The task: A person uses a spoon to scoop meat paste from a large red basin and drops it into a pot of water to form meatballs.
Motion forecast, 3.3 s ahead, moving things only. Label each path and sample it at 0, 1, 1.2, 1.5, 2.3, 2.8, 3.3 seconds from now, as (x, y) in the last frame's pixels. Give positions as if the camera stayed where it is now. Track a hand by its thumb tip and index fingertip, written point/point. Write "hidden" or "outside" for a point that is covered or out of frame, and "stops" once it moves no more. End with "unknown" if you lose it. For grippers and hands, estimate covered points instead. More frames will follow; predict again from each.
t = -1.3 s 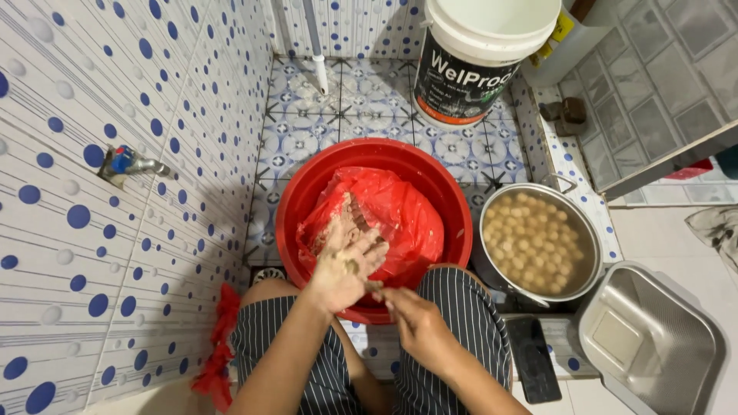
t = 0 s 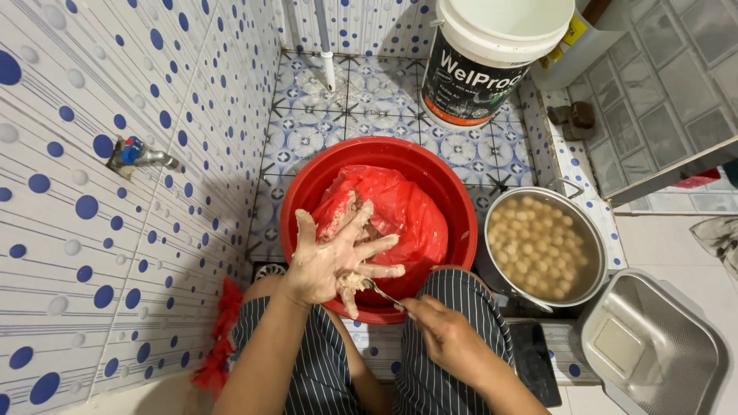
metal spoon: (382, 294) (403, 295) (389, 289) (376, 289) (378, 291) (384, 272) (398, 266)
left hand: (297, 215)/(370, 207) (270, 194)/(353, 182) (247, 207)/(333, 178) (263, 211)/(345, 182) (278, 209)/(353, 189) (263, 244)/(328, 221) (264, 243)/(326, 194)
right hand: (416, 324)/(397, 304) (443, 315)/(421, 306) (416, 325)/(399, 312) (396, 327)/(384, 308) (405, 319)/(389, 309) (397, 305)/(386, 289) (408, 303)/(399, 287)

